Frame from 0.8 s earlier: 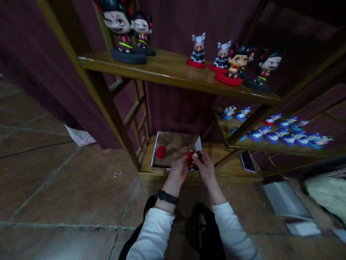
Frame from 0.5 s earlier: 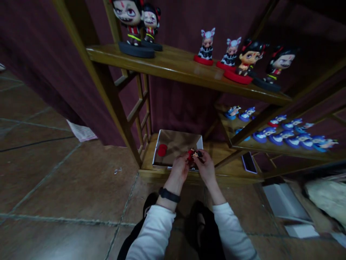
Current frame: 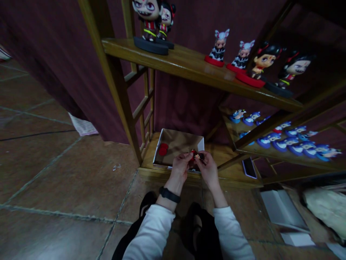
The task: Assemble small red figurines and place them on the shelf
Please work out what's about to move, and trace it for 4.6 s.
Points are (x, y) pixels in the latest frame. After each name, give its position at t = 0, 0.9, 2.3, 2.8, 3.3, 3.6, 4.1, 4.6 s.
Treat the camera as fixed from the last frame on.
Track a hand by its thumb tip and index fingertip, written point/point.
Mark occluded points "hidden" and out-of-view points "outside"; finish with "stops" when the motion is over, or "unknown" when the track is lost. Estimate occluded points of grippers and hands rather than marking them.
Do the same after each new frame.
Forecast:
small black-haired figurine with red base: (196, 156) (195, 157) (193, 157) (194, 159) (206, 157) (206, 159) (195, 161) (195, 161)
left hand: (195, 154)/(193, 155) (193, 154)/(192, 156) (197, 158)/(192, 158) (195, 160)/(192, 158) (202, 164)/(202, 157) (202, 165)/(202, 159) (197, 160)/(194, 161) (197, 159)/(193, 161)
right hand: (197, 158)/(198, 153) (195, 159)/(195, 155) (197, 159)/(196, 160) (197, 160)/(197, 161) (204, 162)/(206, 158) (204, 163)/(206, 159) (198, 161)/(198, 161) (199, 161)/(200, 159)

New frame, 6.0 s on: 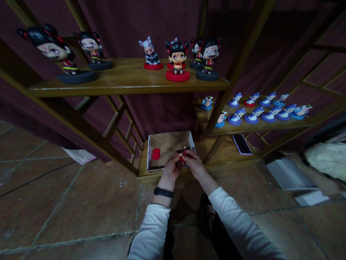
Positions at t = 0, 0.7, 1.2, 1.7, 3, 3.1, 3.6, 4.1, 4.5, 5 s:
small black-haired figurine with red base: (181, 156) (179, 157) (180, 154) (180, 160) (198, 220) (199, 222) (201, 226) (204, 221) (203, 221) (197, 214)
left hand: (181, 156)/(179, 156) (180, 159)/(177, 157) (180, 157)/(176, 155) (178, 162)/(176, 160) (200, 229)/(196, 212) (200, 229)/(198, 214) (206, 236)/(196, 218) (199, 225)/(193, 221) (200, 222)/(197, 218) (197, 216)/(189, 212)
right hand: (183, 156)/(184, 153) (180, 159)/(182, 158) (184, 155)/(184, 153) (184, 162)/(184, 158) (209, 237)/(203, 215) (210, 240)/(204, 217) (213, 239)/(207, 220) (210, 226)/(207, 214) (209, 222)/(205, 212) (203, 221)/(202, 213)

